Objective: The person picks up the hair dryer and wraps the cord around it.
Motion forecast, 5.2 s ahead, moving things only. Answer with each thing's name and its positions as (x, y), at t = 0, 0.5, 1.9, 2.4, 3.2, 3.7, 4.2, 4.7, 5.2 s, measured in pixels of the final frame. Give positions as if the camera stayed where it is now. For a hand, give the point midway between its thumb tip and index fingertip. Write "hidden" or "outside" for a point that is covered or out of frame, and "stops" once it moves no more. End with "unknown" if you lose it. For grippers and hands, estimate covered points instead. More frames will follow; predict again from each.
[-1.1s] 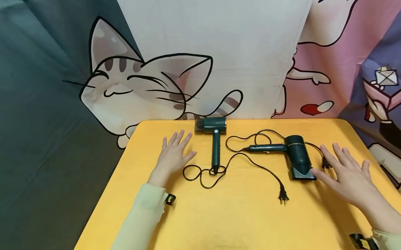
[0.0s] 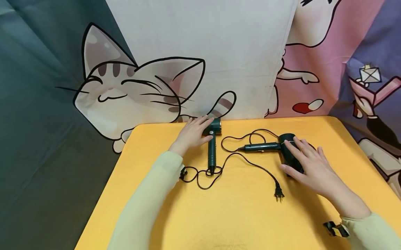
dark green hair dryer with copper rim and cord: (212, 135) (212, 135) (213, 136) (213, 136) (213, 133) (213, 125) (213, 124) (213, 124) (216, 124)
left hand: (213, 128) (219, 124) (220, 124) (220, 125) (212, 116) (207, 106) (203, 105) (203, 108) (205, 113)
right hand: (285, 155) (272, 158) (253, 162) (254, 163) unknown

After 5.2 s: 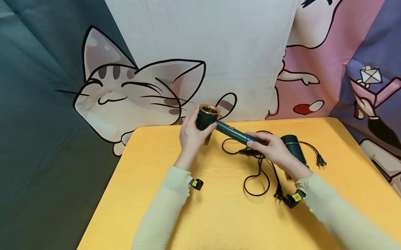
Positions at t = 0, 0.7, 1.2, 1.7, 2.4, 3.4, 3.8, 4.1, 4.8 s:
dark green hair dryer with copper rim and cord: (217, 126) (222, 133) (222, 136) (223, 138) (214, 138) (203, 133) (201, 137) (191, 130) (188, 116)
left hand: (206, 115) (201, 118) (203, 127) (205, 130) (199, 131) (188, 129) (186, 133) (174, 125) (170, 112)
right hand: (247, 138) (258, 137) (258, 137) (259, 138) (261, 129) (264, 150) (282, 130) (286, 132) (277, 134)

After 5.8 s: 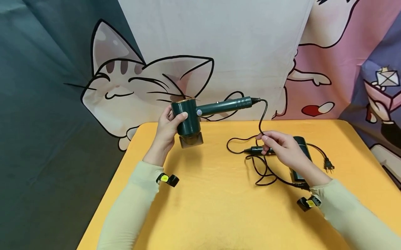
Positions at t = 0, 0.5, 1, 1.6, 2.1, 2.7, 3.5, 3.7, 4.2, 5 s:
dark green hair dryer with copper rim and cord: (200, 111) (202, 115) (204, 114) (203, 127) (202, 123) (198, 116) (201, 123) (202, 127) (203, 132) (200, 121)
left hand: (182, 109) (185, 113) (187, 111) (186, 118) (185, 119) (181, 116) (184, 117) (184, 120) (186, 124) (184, 120)
right hand: (260, 138) (267, 131) (250, 140) (261, 125) (250, 120) (245, 134) (254, 137) (259, 132) (255, 121) (242, 120)

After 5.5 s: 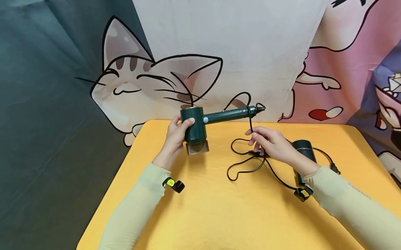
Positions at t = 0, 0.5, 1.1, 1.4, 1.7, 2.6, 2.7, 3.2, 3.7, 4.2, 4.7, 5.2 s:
dark green hair dryer with copper rim and cord: (206, 119) (211, 122) (211, 124) (211, 129) (210, 132) (208, 123) (209, 122) (207, 120) (209, 121) (203, 122) (205, 127) (206, 132)
left hand: (190, 117) (194, 119) (194, 119) (195, 123) (195, 128) (195, 121) (194, 119) (192, 119) (193, 120) (187, 119) (188, 123) (190, 126)
right hand: (249, 135) (248, 136) (259, 136) (262, 138) (268, 136) (251, 114) (248, 113) (248, 128) (247, 139) (249, 142) (252, 145) (261, 133)

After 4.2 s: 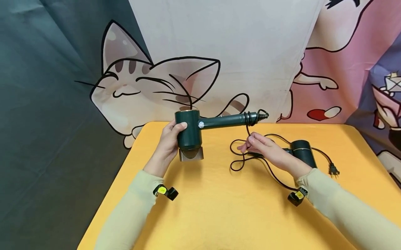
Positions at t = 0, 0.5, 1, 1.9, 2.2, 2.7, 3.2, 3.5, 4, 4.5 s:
dark green hair dryer with copper rim and cord: (202, 124) (204, 128) (204, 133) (204, 131) (202, 127) (204, 124) (202, 125) (201, 128) (205, 137) (206, 139)
left hand: (186, 120) (187, 124) (188, 128) (188, 126) (186, 123) (187, 123) (185, 123) (184, 125) (188, 131) (189, 132)
right hand: (248, 143) (250, 145) (259, 133) (240, 111) (238, 117) (240, 135) (241, 144) (243, 145) (251, 137) (251, 129)

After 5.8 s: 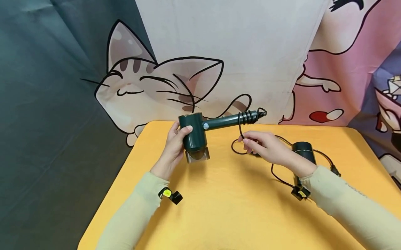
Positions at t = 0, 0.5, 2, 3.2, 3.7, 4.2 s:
dark green hair dryer with copper rim and cord: (206, 125) (208, 125) (213, 137) (205, 122) (206, 123) (209, 134)
left hand: (189, 123) (190, 122) (197, 131) (186, 121) (187, 120) (190, 127)
right hand: (241, 142) (246, 140) (250, 126) (240, 140) (245, 142) (253, 134)

